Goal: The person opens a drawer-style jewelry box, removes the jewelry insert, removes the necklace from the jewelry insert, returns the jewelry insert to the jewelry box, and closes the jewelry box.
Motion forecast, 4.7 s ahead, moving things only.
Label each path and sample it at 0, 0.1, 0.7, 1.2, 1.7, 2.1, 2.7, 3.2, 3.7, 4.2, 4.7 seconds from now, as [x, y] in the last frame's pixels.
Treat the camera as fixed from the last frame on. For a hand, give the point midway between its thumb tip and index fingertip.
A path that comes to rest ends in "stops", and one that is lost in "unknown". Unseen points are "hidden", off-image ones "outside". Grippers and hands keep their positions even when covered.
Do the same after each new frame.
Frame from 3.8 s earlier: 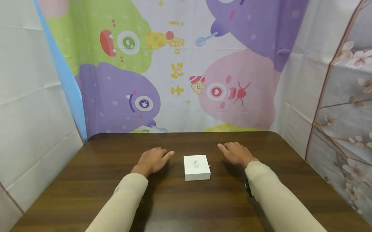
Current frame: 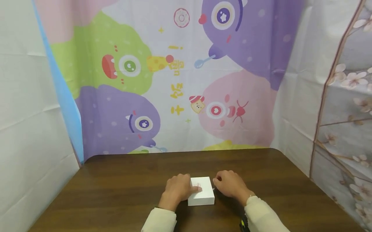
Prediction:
right hand: [211, 178] [212, 179] [211, 180] [210, 182] [208, 183] [208, 183] [210, 188] [212, 189] [211, 187] [212, 187] [215, 187]

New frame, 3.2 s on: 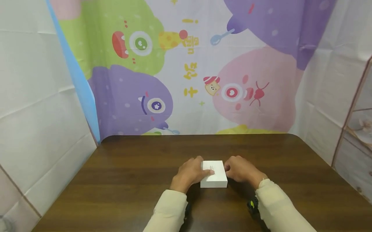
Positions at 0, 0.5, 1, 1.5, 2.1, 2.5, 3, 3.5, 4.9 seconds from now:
right hand: [224, 172] [223, 170] [225, 171] [228, 170] [227, 170] [231, 170] [231, 170] [231, 170] [235, 170]

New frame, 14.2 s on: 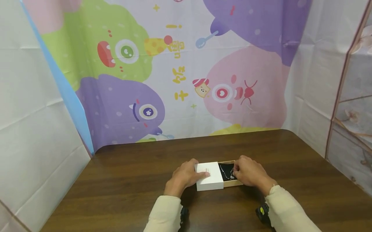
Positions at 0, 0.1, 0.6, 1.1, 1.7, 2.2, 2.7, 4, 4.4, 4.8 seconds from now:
black jewelry insert: [228, 172] [228, 172] [228, 172] [229, 171] [229, 170] [230, 169] [230, 168] [229, 161] stops
silver pendant necklace: [231, 175] [231, 175] [231, 174] [233, 174] [234, 172] [233, 171] [233, 170] [231, 164] stops
right hand: [231, 170] [231, 170] [232, 168] [234, 167] [234, 167] [234, 164] [234, 163] [233, 158] stops

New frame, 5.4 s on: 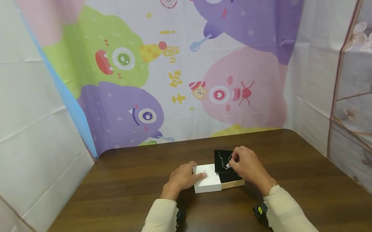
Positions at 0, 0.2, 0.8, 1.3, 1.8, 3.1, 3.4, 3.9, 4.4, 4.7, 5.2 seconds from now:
black jewelry insert: [224, 162] [225, 161] [223, 160] [222, 160] [221, 159] [221, 157] stops
left hand: [199, 167] [197, 164] [196, 156] [202, 162] [206, 163] [214, 163] [216, 163] [218, 164] [216, 162] stops

